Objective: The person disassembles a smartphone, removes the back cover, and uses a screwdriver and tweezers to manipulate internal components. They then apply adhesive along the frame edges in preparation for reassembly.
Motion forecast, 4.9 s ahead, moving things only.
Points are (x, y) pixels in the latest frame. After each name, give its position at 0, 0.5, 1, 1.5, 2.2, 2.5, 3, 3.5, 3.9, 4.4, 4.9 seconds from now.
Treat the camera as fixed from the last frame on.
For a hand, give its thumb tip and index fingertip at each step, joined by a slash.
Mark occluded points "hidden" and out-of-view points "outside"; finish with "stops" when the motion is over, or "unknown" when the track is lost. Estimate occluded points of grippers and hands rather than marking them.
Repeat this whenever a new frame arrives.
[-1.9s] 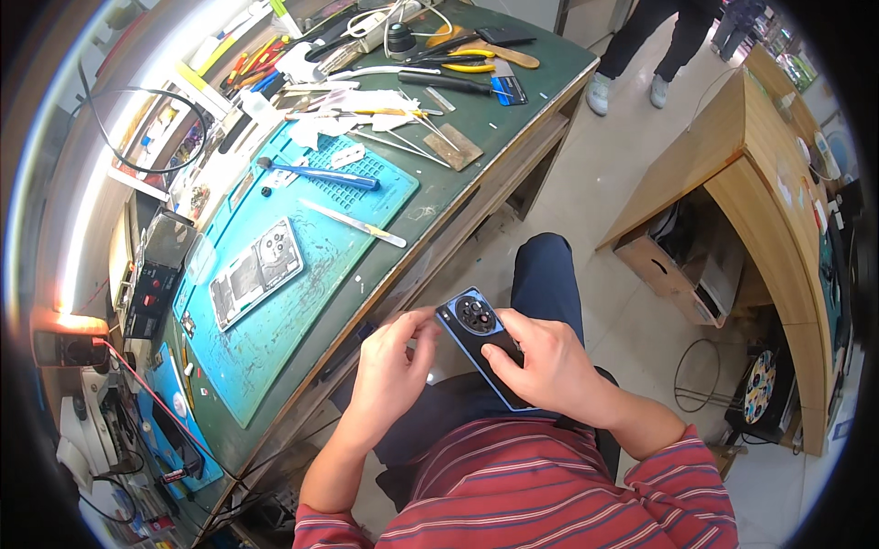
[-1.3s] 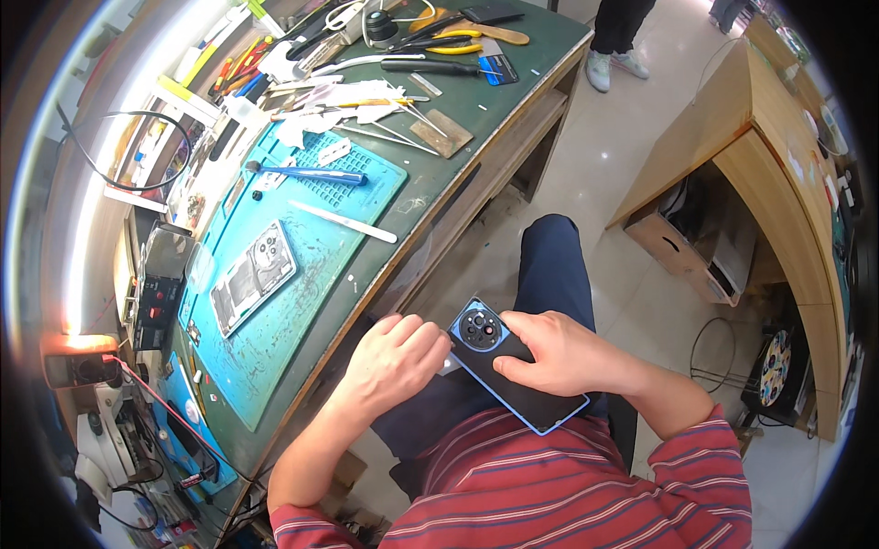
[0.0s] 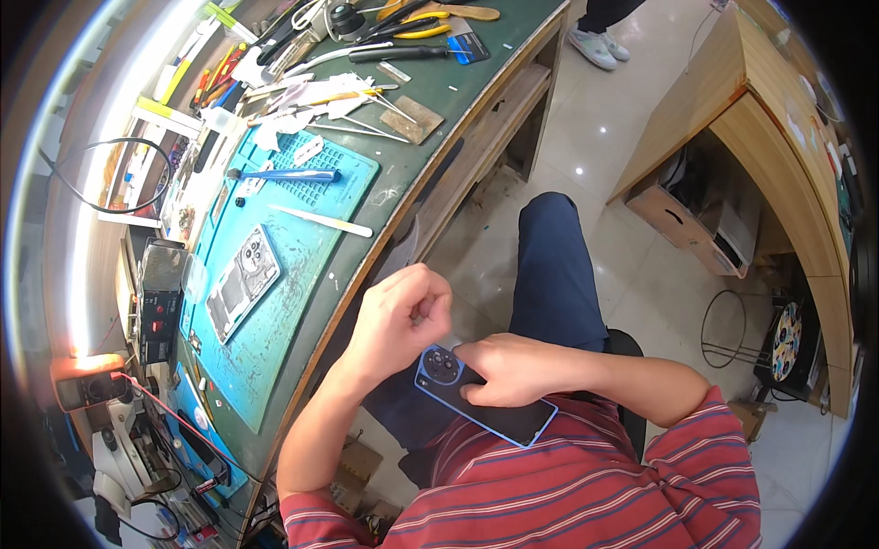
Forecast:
blue phone back cover: (485, 395) (485, 402) (522, 379) (481, 264) (496, 266) (493, 267) (472, 273) (476, 282) (478, 289) (474, 286) (476, 332)
left hand: (437, 303)/(438, 305) (421, 268)/(425, 277) (446, 365)/(446, 332) (436, 332)/(427, 313) (454, 333)/(443, 315) (455, 337)/(448, 323) (453, 345)/(456, 336) (463, 360)/(465, 350) (469, 364)/(470, 354) (469, 363)/(456, 345) (431, 331)/(429, 322)
right hand: (465, 394)/(472, 378) (470, 402)/(464, 386) (513, 391)/(490, 360) (519, 294)/(492, 258) (481, 278)/(488, 299) (478, 277)/(488, 295) (465, 297)/(480, 298) (475, 308)/(502, 311) (481, 316)/(501, 316) (472, 310)/(490, 311) (477, 347)/(493, 346)

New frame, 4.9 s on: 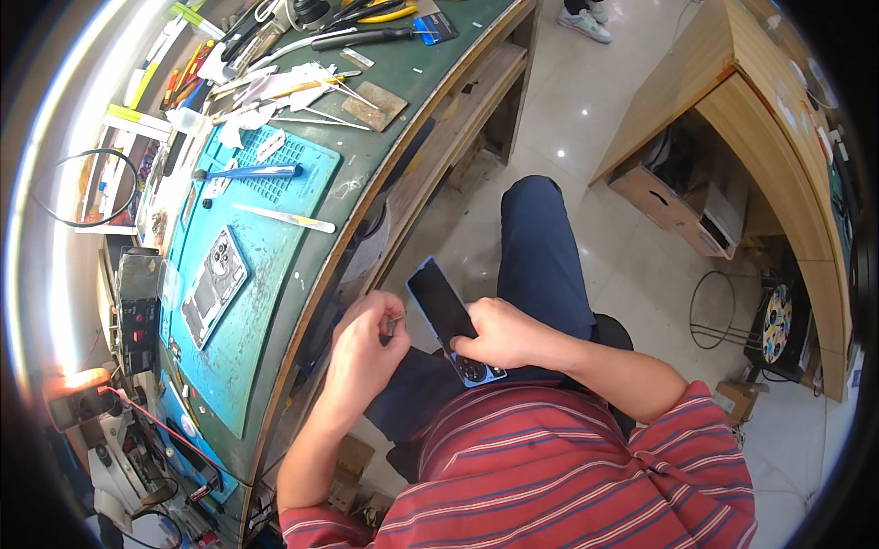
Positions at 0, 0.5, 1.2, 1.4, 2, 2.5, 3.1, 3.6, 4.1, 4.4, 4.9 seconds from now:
blue phone back cover: (455, 323) (487, 293) (530, 264) (555, 242) (565, 208) (542, 220) (503, 266) (527, 253) (496, 273) (484, 275) (476, 282)
left hand: (407, 325)/(405, 316) (420, 332)/(421, 328) (449, 287)/(448, 295) (454, 257)/(452, 253) (450, 183)/(452, 187) (510, 241)/(504, 224) (482, 283)/(478, 275) (471, 301)/(461, 293) (472, 297)/(461, 286) (467, 297)/(461, 288) (463, 302)/(457, 297)
right hand: (456, 338)/(473, 336) (483, 320)/(473, 317) (524, 293)/(509, 288) (547, 268)/(532, 259) (557, 228)/(544, 225) (531, 245)/(532, 245) (502, 300)/(504, 287) (510, 276)/(505, 273) (493, 306)/(495, 301) (490, 311)/(483, 291) (483, 314)/(493, 312)

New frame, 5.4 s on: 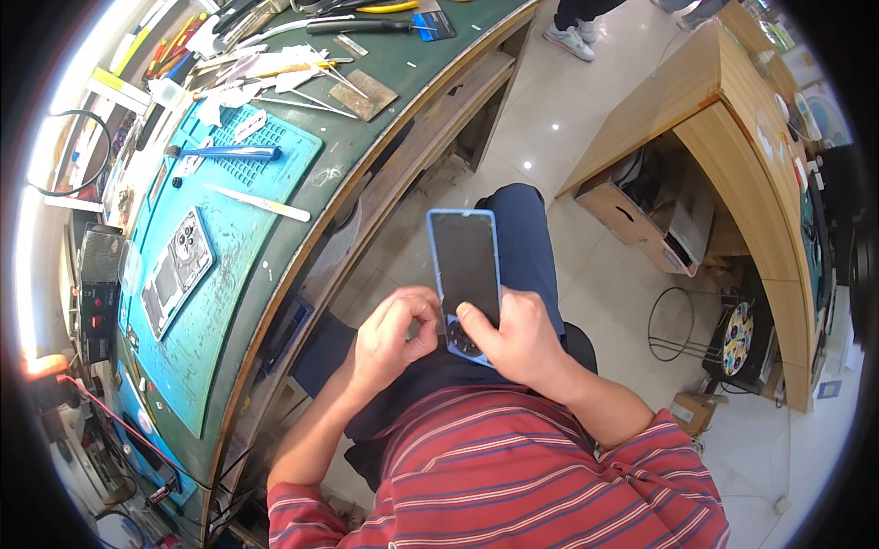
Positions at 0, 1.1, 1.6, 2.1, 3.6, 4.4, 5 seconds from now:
blue phone back cover: (466, 283) (441, 274) (437, 282) (460, 272) (444, 278) (444, 268) (513, 225)
left hand: (429, 316)/(427, 312) (422, 300)/(425, 284) (416, 314)/(412, 291) (418, 318)/(411, 283) (420, 319)/(417, 304) (408, 334)/(415, 329) (432, 343)/(427, 335)
right hand: (463, 310)/(472, 313) (443, 313)/(450, 305) (445, 312)/(452, 307) (457, 295)/(473, 302) (446, 310)/(464, 314) (439, 288)/(473, 303) (500, 240)/(488, 229)

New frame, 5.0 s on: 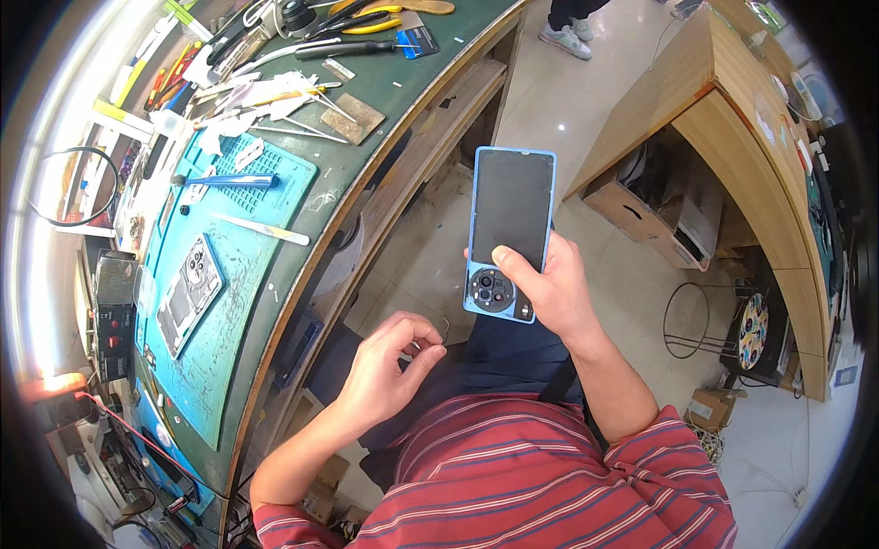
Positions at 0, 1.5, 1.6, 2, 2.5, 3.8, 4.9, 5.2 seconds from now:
blue phone back cover: (510, 235) (543, 201) (542, 201) (540, 209) (540, 213) (544, 178) (554, 175) (564, 180)
left hand: (438, 354)/(432, 347) (437, 240)/(446, 252) (434, 238)/(443, 253) (434, 236)/(422, 256) (426, 239)/(439, 247) (399, 216)/(403, 226) (415, 206)/(419, 213) (501, 218)/(510, 219)
right hand: (498, 250)/(485, 240) (532, 209)/(527, 207) (532, 209)/(527, 207) (529, 219)/(524, 216) (530, 223)/(524, 217) (536, 191)/(528, 188) (547, 190)/(538, 185) (544, 203)/(546, 203)

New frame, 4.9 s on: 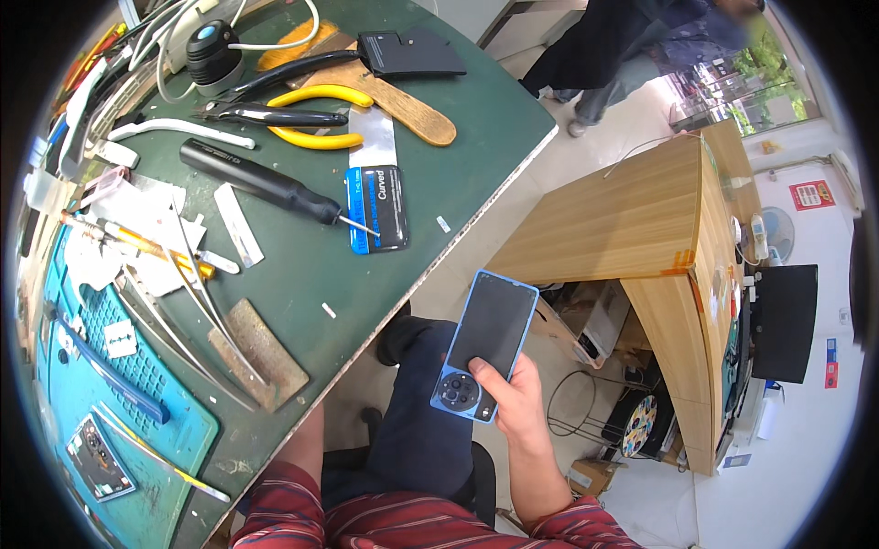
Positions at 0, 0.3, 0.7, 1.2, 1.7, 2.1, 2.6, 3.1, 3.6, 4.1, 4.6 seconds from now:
blue phone back cover: (485, 344) (497, 366) (463, 421) (444, 449) (443, 444) (448, 446) (449, 452) (499, 411) (522, 402) (527, 400) (512, 362)
left hand: (313, 283)/(316, 288) (413, 364)/(421, 363) (405, 441)/(407, 434) (399, 454)/(387, 454) (390, 453)/(380, 463) (386, 464)/(380, 480) (383, 486)/(377, 497) (395, 508)/(393, 516) (400, 479)/(384, 477) (388, 438)/(390, 436) (363, 351)/(371, 358)
right hand: (473, 361)/(464, 351) (470, 389)/(471, 383) (439, 451)/(441, 444) (419, 486)/(426, 484) (418, 477)/(423, 476) (426, 470)/(432, 466) (429, 470)/(434, 462) (476, 426)/(470, 414) (504, 415)/(498, 395) (509, 413)/(504, 391) (497, 376)/(492, 358)

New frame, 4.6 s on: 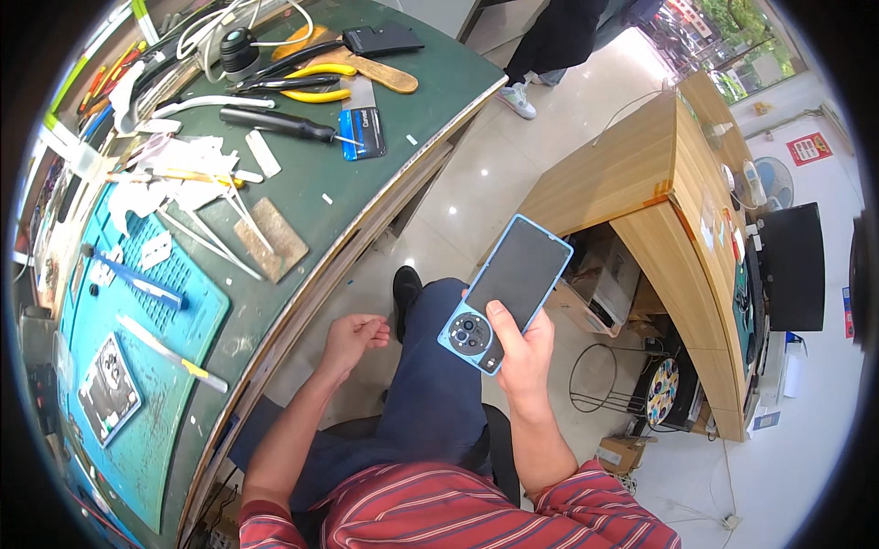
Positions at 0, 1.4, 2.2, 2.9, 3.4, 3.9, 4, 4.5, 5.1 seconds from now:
blue phone back cover: (507, 292) (419, 423) (363, 479) (153, 514) (154, 485) (152, 495) stops
left hand: (375, 315)/(384, 323) (380, 401)/(383, 392) (250, 490)/(266, 466) (120, 508)/(124, 500) (119, 464)/(119, 464) (246, 545)/(245, 546) (262, 539)/(260, 534) unknown
right hand: (493, 306)/(488, 291) (429, 452)/(434, 441) (375, 521)/(373, 500) outside unknown

